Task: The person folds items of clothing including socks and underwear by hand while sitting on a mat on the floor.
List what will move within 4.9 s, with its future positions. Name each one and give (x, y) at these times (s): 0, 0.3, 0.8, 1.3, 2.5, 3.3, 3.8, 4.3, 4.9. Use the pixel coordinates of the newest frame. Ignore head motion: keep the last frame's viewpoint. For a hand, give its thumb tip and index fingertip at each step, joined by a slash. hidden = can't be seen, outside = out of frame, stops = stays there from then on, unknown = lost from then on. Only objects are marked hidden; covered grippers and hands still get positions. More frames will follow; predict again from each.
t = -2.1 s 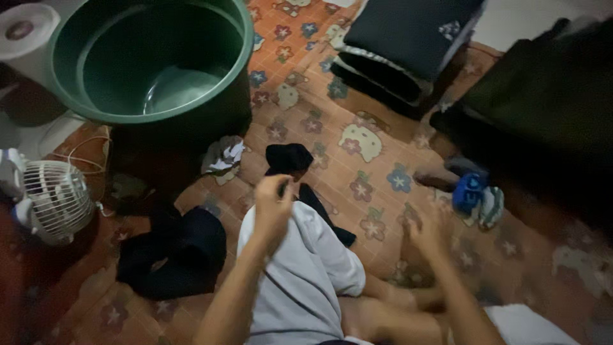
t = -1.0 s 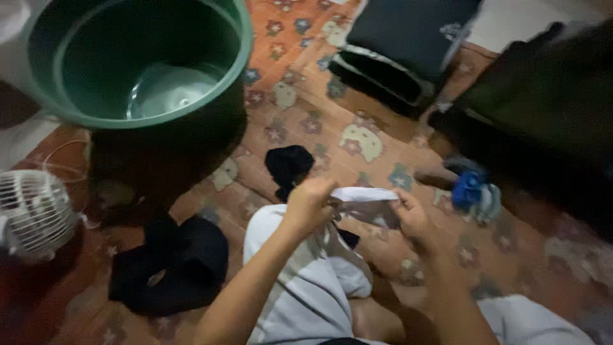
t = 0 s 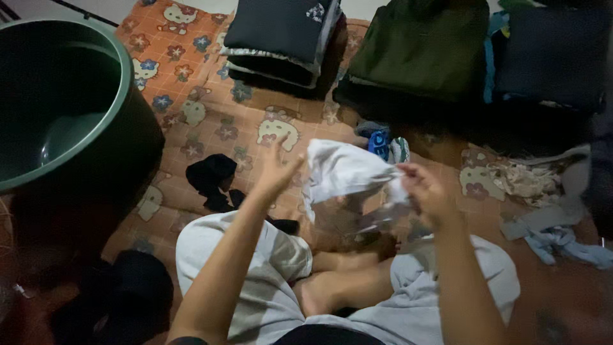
white underwear: (352, 177) (332, 207) (337, 198) (364, 192) (357, 188) (359, 170) (325, 187) (317, 193) (333, 142)
left hand: (304, 158)/(292, 144) (334, 206)/(340, 208) (330, 204)/(328, 180) (294, 207)/(295, 190) (282, 181)/(278, 177) (323, 190)/(318, 164) (329, 179)/(336, 175) (308, 168)/(315, 160) (265, 118)/(265, 113)
right hand: (399, 183)/(392, 174) (348, 217)/(343, 209) (354, 203)/(347, 197) (431, 176)/(423, 163) (427, 174)/(421, 165) (405, 148)/(399, 136) (330, 221)/(332, 195) (337, 213)/(331, 203) (412, 157)/(401, 143)

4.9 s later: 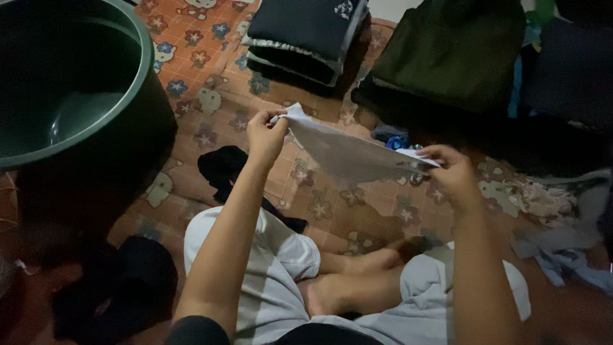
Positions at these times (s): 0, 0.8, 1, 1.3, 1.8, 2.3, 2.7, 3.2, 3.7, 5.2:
white underwear: (354, 153) (334, 192) (339, 186) (344, 137) (333, 176) (332, 191) (333, 192) (329, 192) (331, 194) (336, 193)
left hand: (285, 121)/(285, 116) (298, 214)/(285, 212) (277, 189)/(277, 200) (263, 118)/(261, 115) (278, 204)/(280, 191) (281, 222)/(277, 215) (287, 213)/(277, 212) (269, 208)/(268, 198) (318, 232)/(320, 223) (301, 226)/(303, 214)
right hand: (430, 174)/(421, 158) (398, 211)/(395, 204) (419, 193)/(416, 185) (431, 125)/(431, 119) (396, 199)/(395, 197) (388, 226)/(389, 217) (393, 208)/(392, 212) (380, 218)/(384, 209) (368, 218)/(368, 215) (376, 222)/(373, 217)

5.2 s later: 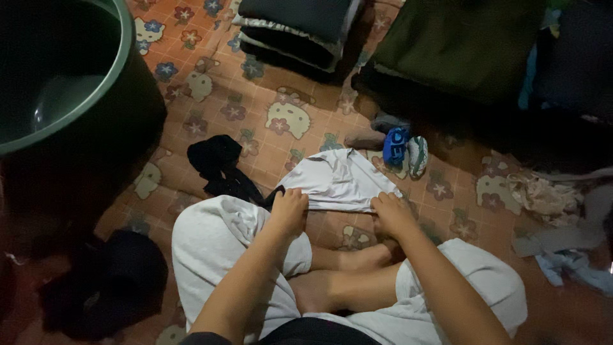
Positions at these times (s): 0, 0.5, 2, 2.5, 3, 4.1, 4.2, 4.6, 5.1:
white underwear: (337, 182) (341, 189) (341, 191) (344, 200) (338, 199) (339, 199) (338, 199) (323, 194) (327, 195)
left hand: (301, 216)/(303, 204) (303, 212)/(303, 206) (305, 225)/(309, 209) (313, 217)/(304, 217) (318, 214)/(307, 199) (320, 226)/(325, 204) (326, 229)/(324, 206) (335, 198)/(331, 200) (327, 201)/(335, 199)
right hand: (378, 212)/(375, 207) (388, 208)/(385, 203) (383, 208)/(381, 204) (383, 208)/(386, 205) (374, 209)/(369, 201) (360, 211)/(361, 202) (360, 212)/(361, 202) (352, 208)/(350, 193) (345, 209)/(341, 187)

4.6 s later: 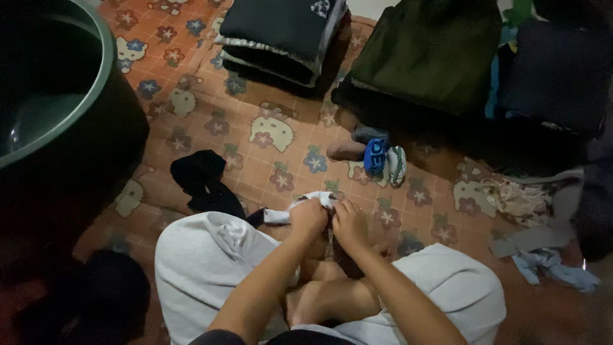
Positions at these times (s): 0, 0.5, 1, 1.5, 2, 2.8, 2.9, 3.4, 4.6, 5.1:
white underwear: (308, 204) (311, 206) (323, 214) (325, 218) (321, 222) (327, 237) (325, 235) (318, 229) (327, 238) (330, 239)
left hand: (321, 208)/(317, 210) (312, 211)/(320, 209) (322, 219)/(328, 214) (326, 231)/(328, 221) (318, 234)/(326, 234) (319, 238)/(326, 230) (316, 240)/(324, 235) (322, 228)/(334, 230) (319, 244)/(327, 224) (323, 242)/(325, 227)
right hand: (337, 217)/(334, 203) (329, 219)/(323, 198) (348, 232)/(334, 222) (345, 230)/(351, 216) (333, 243)/(328, 223) (349, 232)/(331, 231) (341, 233)/(327, 232) (324, 242)/(325, 217) (336, 249)/(333, 235) (339, 241)/(335, 226)

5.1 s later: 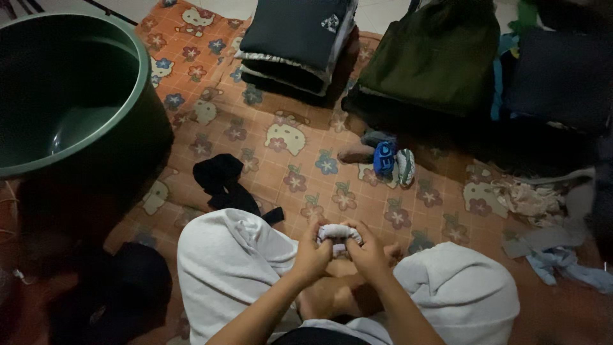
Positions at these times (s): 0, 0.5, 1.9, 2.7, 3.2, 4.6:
white underwear: (338, 236) (345, 239) (356, 233) (345, 226) (354, 233) (339, 225)
left hand: (332, 239)/(333, 225) (331, 243)/(336, 229) (350, 235)/(350, 229) (336, 238)/(330, 233) (339, 249)/(340, 233) (328, 236)/(325, 227)
right hand: (347, 238)/(343, 224) (350, 240)/(345, 225) (364, 248)/(371, 236) (358, 236)/(357, 217) (361, 235)/(359, 219) (355, 236)/(354, 216)

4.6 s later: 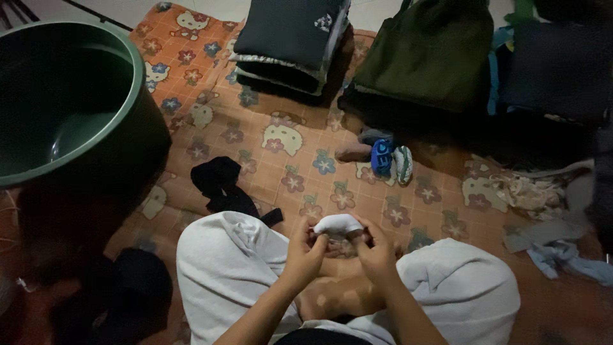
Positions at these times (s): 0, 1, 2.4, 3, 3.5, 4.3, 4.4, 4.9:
white underwear: (337, 225) (337, 234) (345, 229) (338, 237) (340, 232) (395, 169) stops
beige patterned underwear: (531, 194) (531, 194) (531, 194) (531, 194) (531, 194) (531, 194) (531, 194) (522, 203)
left hand: (327, 236)/(324, 228) (331, 239)/(330, 225) (332, 241)/(334, 224) (341, 249)/(342, 229) (325, 236)/(334, 220) (341, 210)/(339, 198) (348, 208)/(346, 196) (354, 205)/(355, 197)
right hand: (354, 236)/(353, 216) (357, 240)/(348, 223) (359, 231)/(356, 219) (349, 247)/(347, 223) (347, 242)/(345, 223) (392, 187)/(397, 174) (413, 181)/(419, 170) (462, 211)/(475, 205)

